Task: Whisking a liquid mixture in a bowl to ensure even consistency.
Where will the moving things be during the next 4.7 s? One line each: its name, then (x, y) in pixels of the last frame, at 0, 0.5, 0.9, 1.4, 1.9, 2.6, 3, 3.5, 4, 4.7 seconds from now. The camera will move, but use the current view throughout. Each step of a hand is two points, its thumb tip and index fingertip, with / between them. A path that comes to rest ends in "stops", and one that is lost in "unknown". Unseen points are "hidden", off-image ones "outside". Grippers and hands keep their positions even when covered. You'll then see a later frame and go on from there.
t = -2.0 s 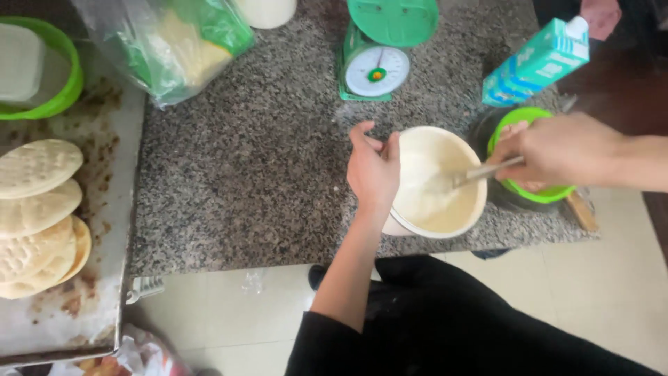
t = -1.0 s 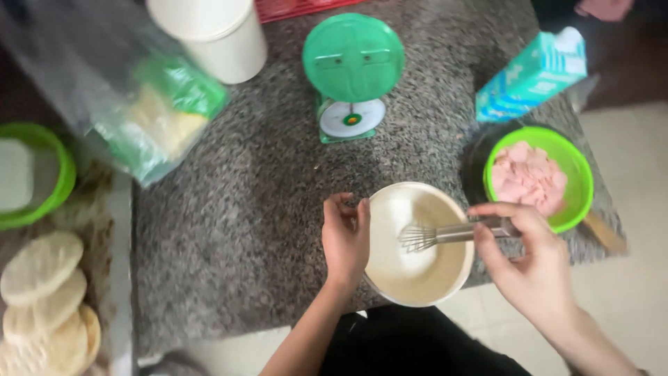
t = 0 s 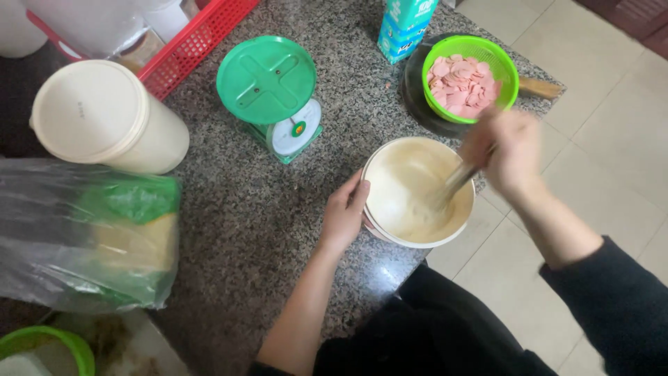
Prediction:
metal whisk: (454, 185) (437, 187) (445, 166) (452, 178) (431, 169) (453, 176) (453, 148) (458, 141) (447, 170) (460, 183)
left hand: (367, 184)/(366, 169) (391, 167)/(369, 139) (349, 166)/(338, 156) (359, 149)/(346, 144) stops
right hand: (481, 125)/(474, 152) (482, 144)/(491, 174) (530, 124)/(515, 162) (470, 114)/(460, 142) (492, 105)/(493, 144) (469, 119)/(464, 144) (538, 75)/(524, 122) (524, 66)/(520, 103) (450, 110)/(450, 143) (483, 140)/(500, 133)

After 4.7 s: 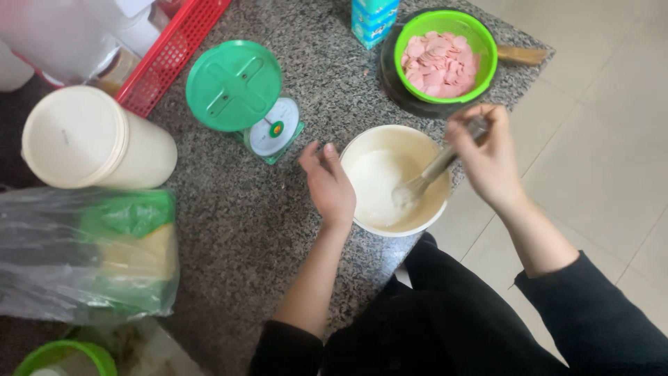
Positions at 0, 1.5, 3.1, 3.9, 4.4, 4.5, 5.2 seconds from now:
metal whisk: (436, 168) hidden (379, 155) stops
orange checkered cloth: hidden outside outside outside (424, 323) (376, 308) (291, 161)
left hand: (329, 147)/(316, 144) outside outside (652, 224)/(629, 229) (403, 290)/(385, 296) (386, 261)/(367, 260) (348, 165)/(352, 145)
right hand: (446, 125)/(464, 115) outside (602, 23)/(586, 23) (616, 202)/(567, 194) (442, 153)/(430, 148) (445, 141)/(438, 134) (504, 246)/(503, 239)

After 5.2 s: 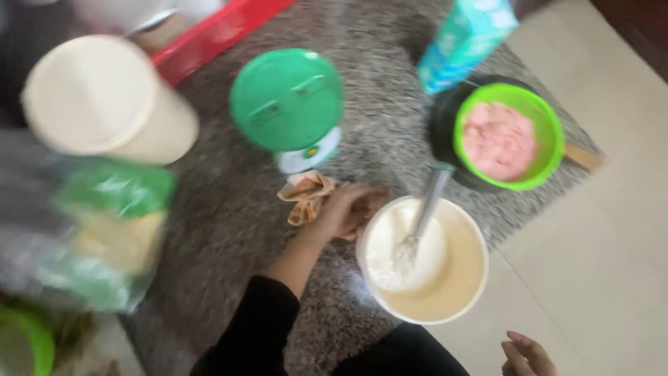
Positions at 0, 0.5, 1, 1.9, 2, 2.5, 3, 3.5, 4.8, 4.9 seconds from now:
metal whisk: (423, 217) (423, 217) (423, 217) (423, 217) (423, 217) (446, 251) (471, 259) (467, 257) stops
orange checkered cloth: (322, 201) (465, 150) (432, 160) (296, 302) (290, 310) (315, 343) (345, 336) (363, 352) outside outside
left hand: (373, 213)/(385, 195) (443, 223)/(462, 220) (435, 205)/(444, 191) (304, 263)/(297, 264) (300, 274)/(288, 256) (326, 291)/(307, 273) (360, 293)/(357, 268) (373, 303)/(359, 280) (425, 338)/(400, 314) (434, 341)/(406, 317)
right hand: (506, 349)/(506, 340) outside/(479, 373) (485, 367)/(475, 362) (487, 191)/(498, 172) (462, 162)/(483, 143) (461, 215)/(466, 203) (497, 243)/(491, 228) (490, 243)/(476, 235) (485, 247)/(467, 234) (482, 245)/(465, 231)

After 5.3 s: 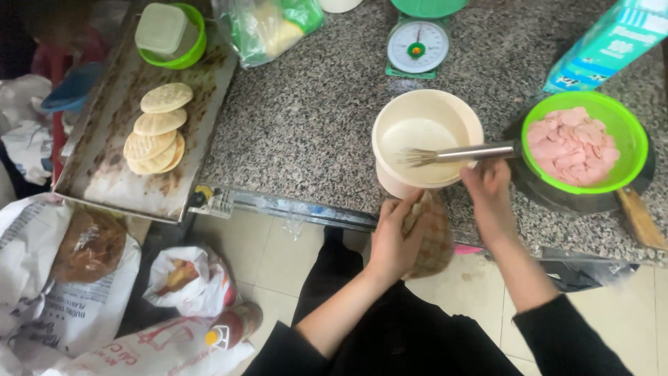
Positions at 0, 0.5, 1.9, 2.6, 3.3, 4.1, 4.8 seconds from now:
metal whisk: (461, 154) (461, 154) (461, 154) (448, 168) (455, 130) (392, 79) (437, 71)
orange checkered cloth: (426, 238) (409, 245) (449, 223) (445, 228) (336, 159) (331, 124) (327, 123)
left hand: (421, 216)/(417, 191) (393, 221)/(393, 216) (436, 201)/(429, 209) (409, 214)/(415, 227) (318, 129)/(317, 145) (375, 107)/(362, 115) (374, 109)/(359, 121)
right hand: (462, 163)/(491, 151) (429, 251)/(440, 229) (462, 176)/(468, 185) (444, 193)/(453, 194) (507, 109)/(503, 102) (454, 97)/(445, 118) (511, 81)/(494, 108)

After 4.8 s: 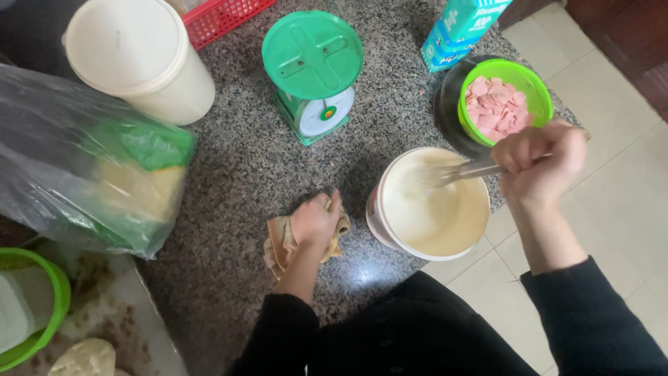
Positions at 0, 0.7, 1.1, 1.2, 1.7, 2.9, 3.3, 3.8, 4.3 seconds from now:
metal whisk: (472, 169) (477, 189) (485, 197) (500, 171) (502, 180) (490, 180) (493, 149) (496, 147) (499, 149)
cream plastic mixing tub: (430, 204) (432, 206) (437, 201) (434, 204) (435, 198) (428, 190) stops
orange checkered cloth: (303, 238) (358, 249) (368, 251) (368, 252) (372, 247) (365, 243) stops
left hand: (337, 192)/(327, 210) (390, 213)/(371, 205) (404, 219)/(386, 205) (402, 220)/(383, 195) (402, 213)/(381, 182) (395, 204)/(375, 176) stops
right hand: (531, 134)/(534, 164) (535, 145)/(536, 172) (520, 146)/(522, 172) (557, 139)/(550, 167) (525, 136)/(522, 161) (518, 116)/(517, 148) (538, 111)/(532, 138) (533, 107)/(531, 138) (515, 107)/(506, 129)

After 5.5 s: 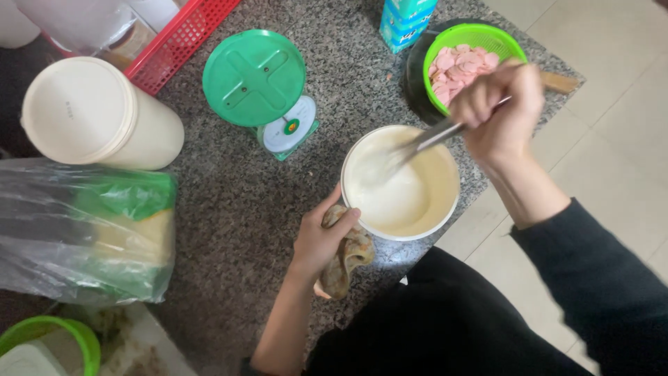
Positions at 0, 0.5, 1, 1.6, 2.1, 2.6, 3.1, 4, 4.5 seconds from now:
metal whisk: (430, 137) (437, 135) (446, 149) (456, 135) (448, 167) (447, 179) (465, 198) (434, 181) (416, 144)
cream plastic mixing tub: (401, 183) (399, 183) (401, 181) (402, 181) (399, 184) (398, 183) (397, 184) (392, 187) (385, 190)
left hand: (362, 210)/(341, 184) (363, 213)/(342, 186) (363, 212)/(341, 183) (364, 212)/(343, 182) (358, 213)/(340, 185) (354, 212)/(340, 184) (354, 212)/(340, 184) (352, 214)/(341, 181) (348, 215)/(340, 182)
right hand: (477, 79)/(477, 118) (481, 80)/(484, 110) (467, 87)/(478, 118) (495, 81)/(503, 109) (450, 126)/(463, 152) (449, 160)/(465, 173) (491, 191)/(479, 184) (484, 168)/(426, 173) (445, 131)/(452, 124)

